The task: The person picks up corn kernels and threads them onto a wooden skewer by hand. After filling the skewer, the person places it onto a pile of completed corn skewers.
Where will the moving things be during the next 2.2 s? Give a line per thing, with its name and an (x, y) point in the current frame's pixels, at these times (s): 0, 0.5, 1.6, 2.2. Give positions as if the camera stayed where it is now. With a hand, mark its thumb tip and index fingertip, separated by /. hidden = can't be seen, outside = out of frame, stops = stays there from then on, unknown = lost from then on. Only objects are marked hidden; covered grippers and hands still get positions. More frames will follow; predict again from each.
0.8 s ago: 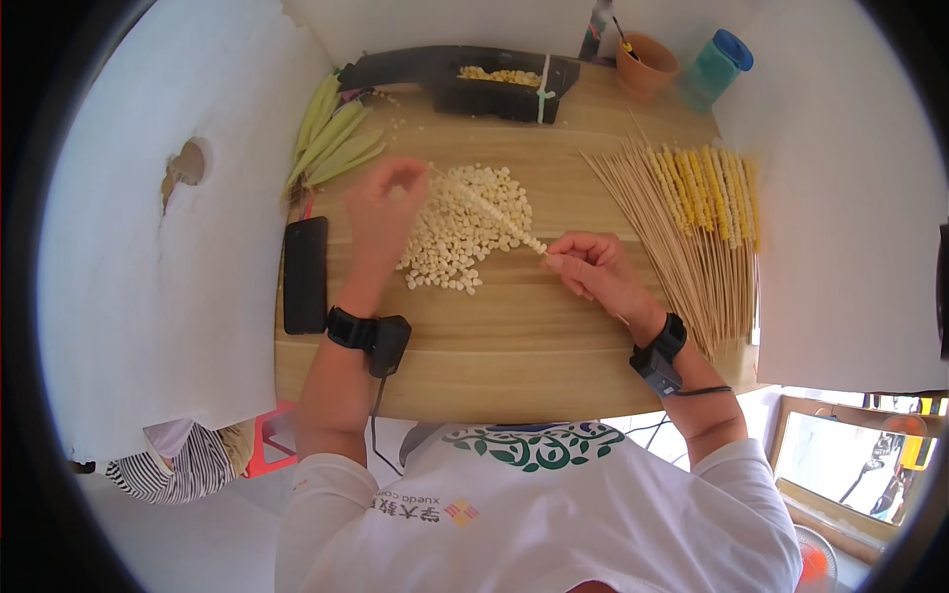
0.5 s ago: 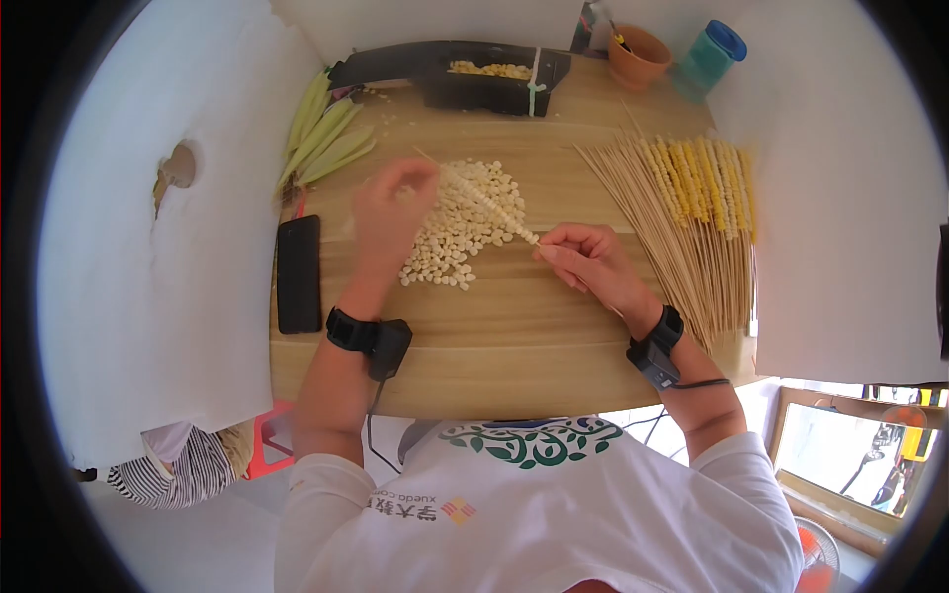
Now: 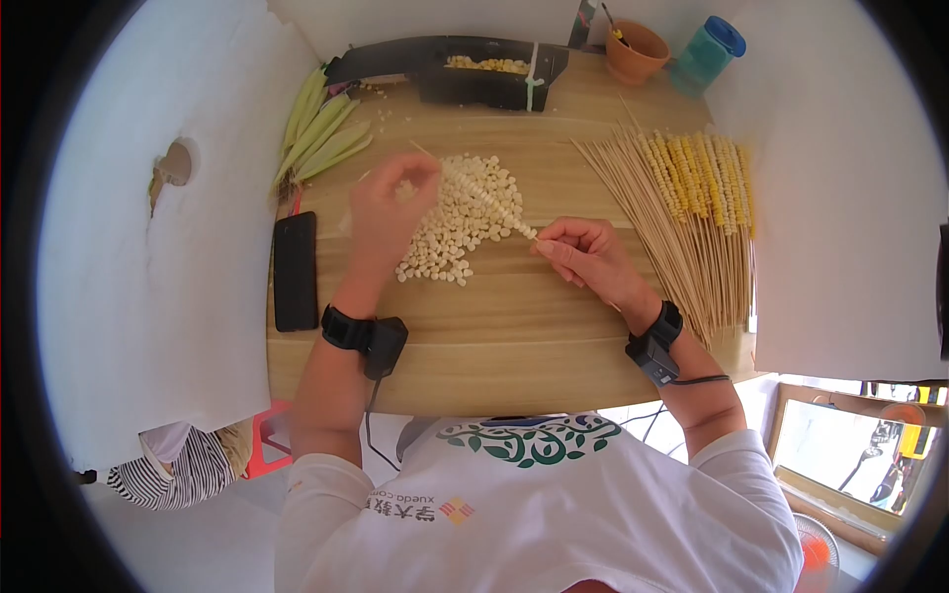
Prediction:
wooden skewer threaded with pale corn kernels: (509, 218) (526, 202) (523, 205) (543, 216)
right hand: (545, 246)/(537, 252) (552, 230)/(544, 237) (549, 233)/(542, 238) (567, 254)/(573, 243)

